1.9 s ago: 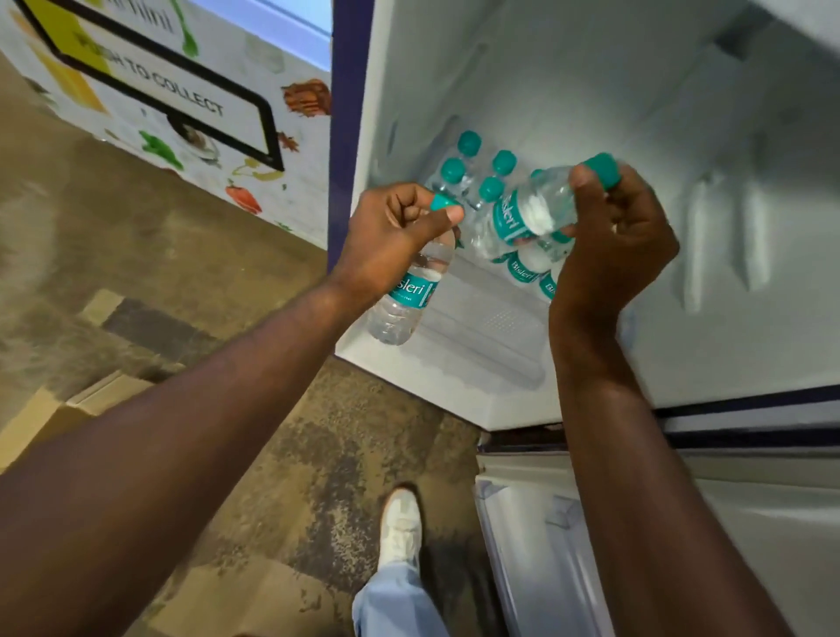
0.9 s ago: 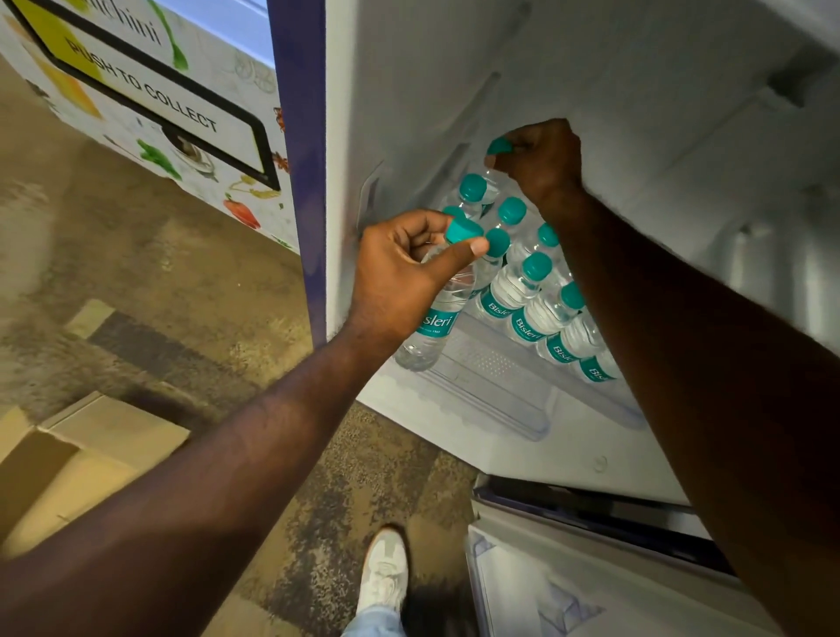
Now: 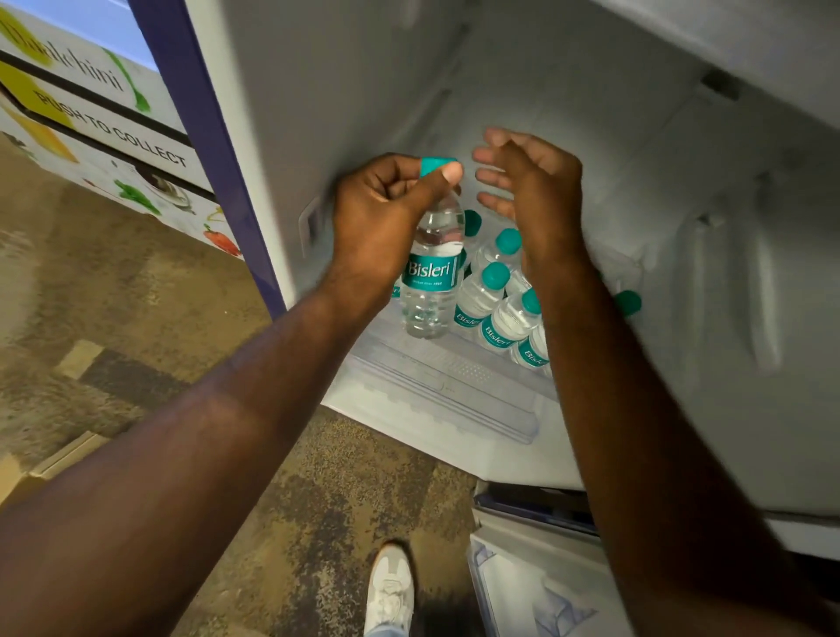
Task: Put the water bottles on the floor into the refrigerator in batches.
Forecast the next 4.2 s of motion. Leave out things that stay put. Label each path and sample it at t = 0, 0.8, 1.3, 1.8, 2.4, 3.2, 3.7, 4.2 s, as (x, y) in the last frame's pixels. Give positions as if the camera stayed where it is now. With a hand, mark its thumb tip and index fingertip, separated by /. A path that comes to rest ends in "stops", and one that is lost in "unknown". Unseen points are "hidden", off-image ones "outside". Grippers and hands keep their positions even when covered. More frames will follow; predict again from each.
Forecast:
small water bottle with teal cap: (432, 256) (539, 170) (481, 197) (474, 204) stops
left hand: (447, 177)/(441, 179) (465, 200)/(452, 156) (463, 224)/(450, 168) (460, 225)/(449, 166) (464, 225)/(452, 169) (455, 290)/(440, 224) (384, 423)/(365, 355) (249, 513)/(220, 443)
right hand: (498, 142)/(487, 139) (528, 151)/(576, 134) (469, 181)/(506, 163) (450, 201)/(483, 188) (455, 187)/(481, 173) (467, 268)/(538, 227) (397, 414)/(475, 373) (259, 502)/(328, 436)

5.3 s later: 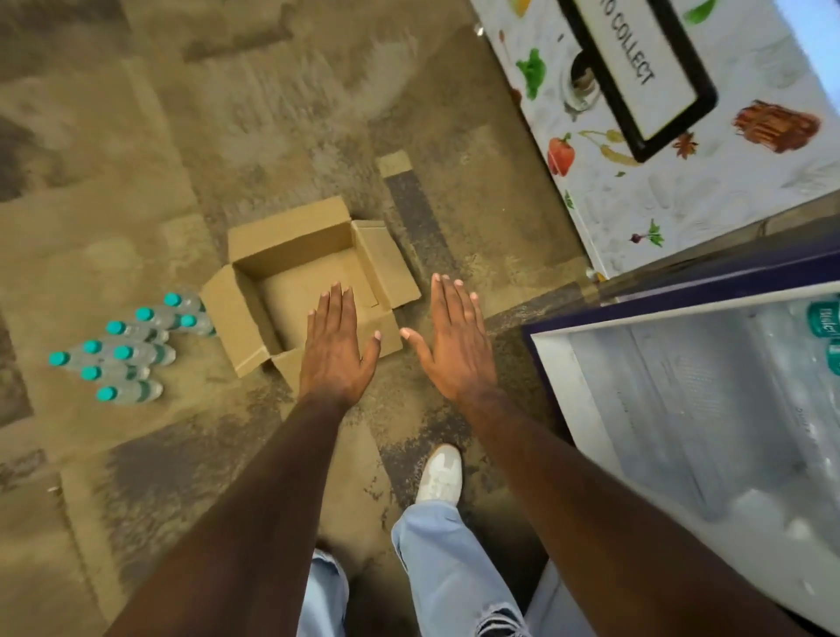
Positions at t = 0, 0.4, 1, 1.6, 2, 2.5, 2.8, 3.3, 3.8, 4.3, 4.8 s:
small water bottle with teal cap: (142, 353) (142, 353) (142, 353) (142, 353) (142, 358) (145, 365) (171, 359) (240, 341) (325, 327) (458, 313) (566, 338)
small water bottle with teal cap: (130, 391) (130, 391) (130, 391) (130, 391) (131, 393) (127, 403) (128, 402) (167, 374) (262, 339) (378, 314) (506, 305)
left hand: (375, 328)/(345, 289) (262, 367)/(235, 330) (140, 395)/(98, 384) (108, 404)/(80, 397) (121, 396)/(100, 390) (101, 400)/(90, 396) (82, 391)/(85, 389) (109, 352)/(125, 361) (241, 295)/(240, 305) (393, 271)/(383, 270) (555, 265)/(552, 273)
right hand: (406, 325)/(442, 276) (295, 342)/(318, 290) (141, 388)/(147, 340) (120, 365)/(106, 347) (132, 356)/(118, 348) (134, 372)/(132, 352) (149, 352)/(158, 335) (211, 321)/(227, 306) (309, 293)/(318, 284) (483, 266)/(467, 259) (606, 283)/(596, 294)

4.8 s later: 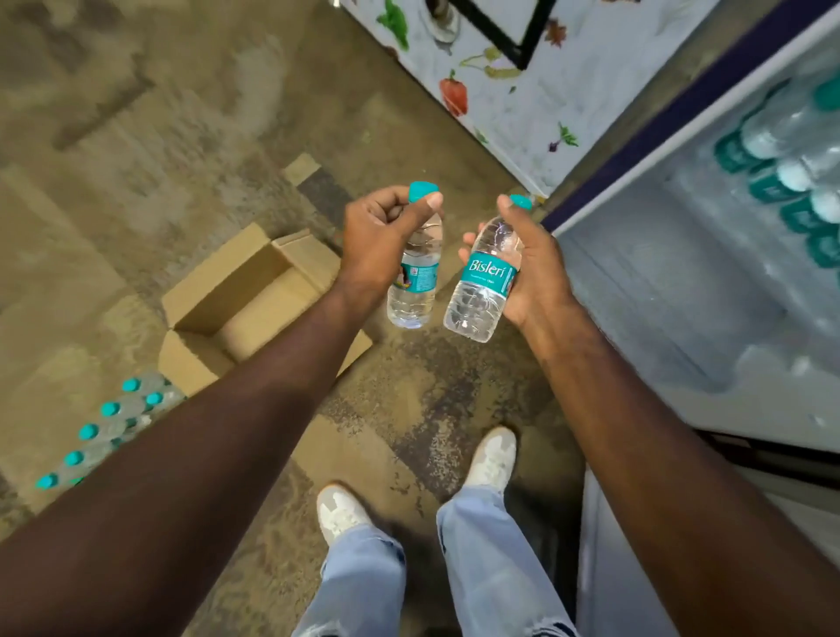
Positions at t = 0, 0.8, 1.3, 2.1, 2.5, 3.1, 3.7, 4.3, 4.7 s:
small water bottle with teal cap: (487, 273) outside outside outside outside outside stops
small water bottle with teal cap: (416, 264) (785, 210) outside outside outside outside outside outside outside
left hand: (433, 205)/(434, 214) outside outside outside outside outside outside outside outside
right hand: (492, 203)/(492, 218) outside outside outside outside outside outside outside outside

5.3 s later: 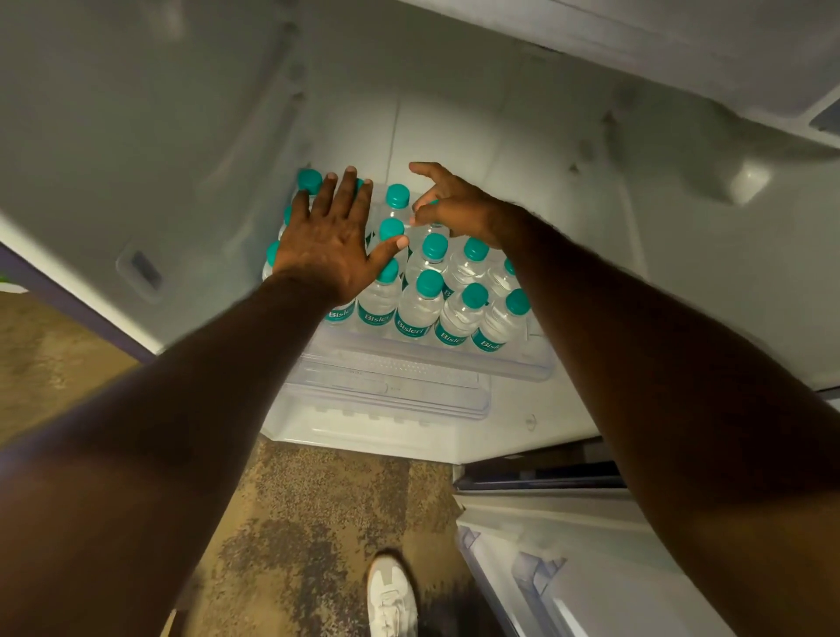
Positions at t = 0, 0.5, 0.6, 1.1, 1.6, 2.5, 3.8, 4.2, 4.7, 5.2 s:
left hand: (402, 238)/(366, 177) (384, 239)/(358, 174) (369, 242)/(339, 174) (316, 371)/(289, 299) (217, 566)/(174, 504) outside outside outside outside outside
right hand: (411, 220)/(412, 173) (419, 179)/(465, 147) (412, 199)/(463, 158) (371, 351)/(434, 295) (282, 520)/(333, 449) outside outside outside outside outside

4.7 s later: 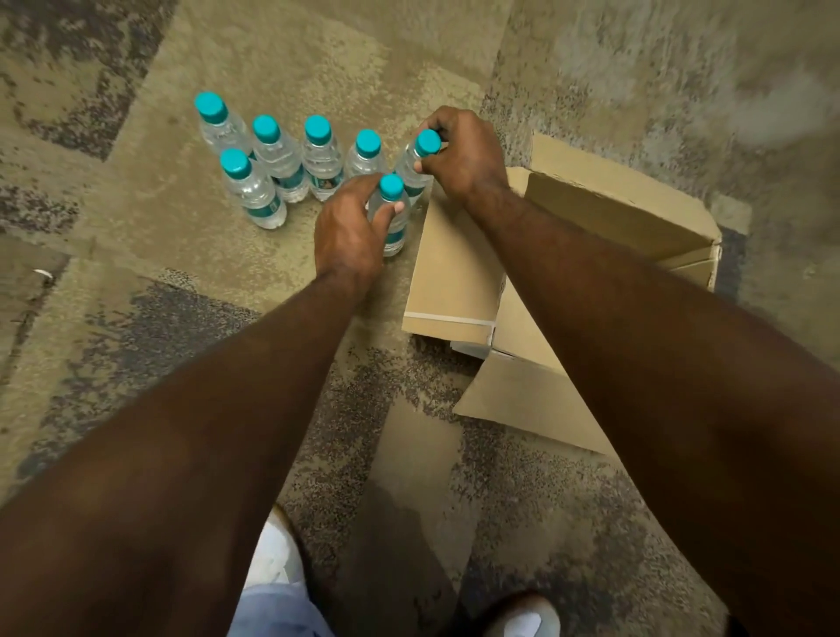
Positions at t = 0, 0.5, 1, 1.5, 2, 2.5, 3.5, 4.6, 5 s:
small water bottle with teal cap: (415, 168) (443, 126) (679, 198) outside outside hidden hidden hidden hidden
small water bottle with teal cap: (388, 217) (375, 184) (490, 201) outside outside hidden hidden hidden hidden
left hand: (396, 200)/(381, 171) (389, 163)/(373, 120) (519, 106)/(483, 82) outside outside unknown
right hand: (416, 168)/(422, 141) (455, 112)/(476, 80) (802, 99)/(773, 95) outside outside unknown

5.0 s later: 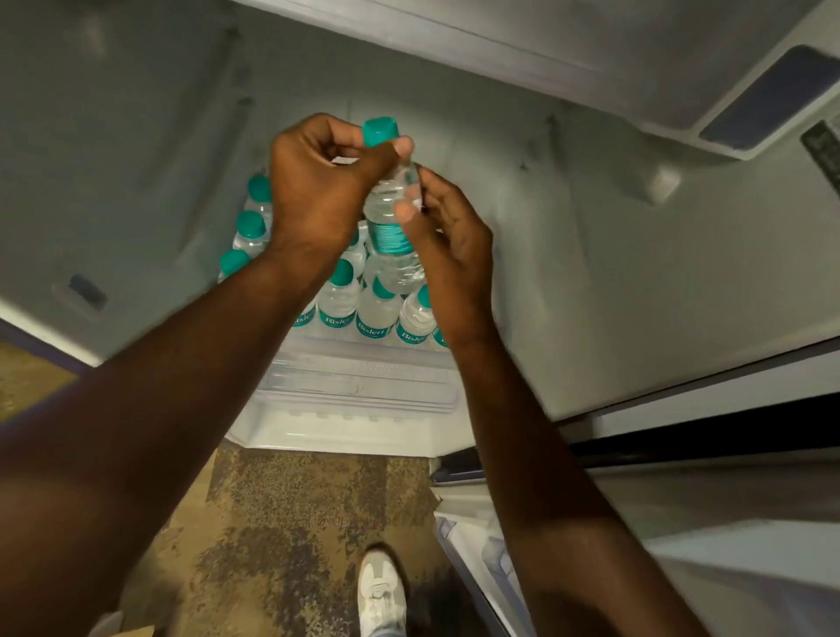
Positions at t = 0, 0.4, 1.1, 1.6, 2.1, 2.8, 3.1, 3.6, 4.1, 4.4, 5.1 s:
small water bottle with teal cap: (392, 214) (462, 193) (480, 194) (463, 233) (460, 237) (466, 237) (466, 237) (466, 237) hidden hidden hidden
left hand: (408, 143)/(377, 150) (426, 177)/(414, 165) (424, 260)/(390, 200) (425, 259)/(391, 198) (425, 262)/(393, 202) (375, 289)/(352, 231) (295, 375)/(264, 312) (158, 601)/(115, 543) outside outside outside
right hand: (408, 207)/(417, 180) (467, 170)/(474, 166) (462, 162)/(489, 164) (452, 231)/(461, 211) (443, 236)/(446, 210) (407, 267)/(444, 231) (351, 355)/(395, 306) (174, 569)/(223, 487) outside outside outside

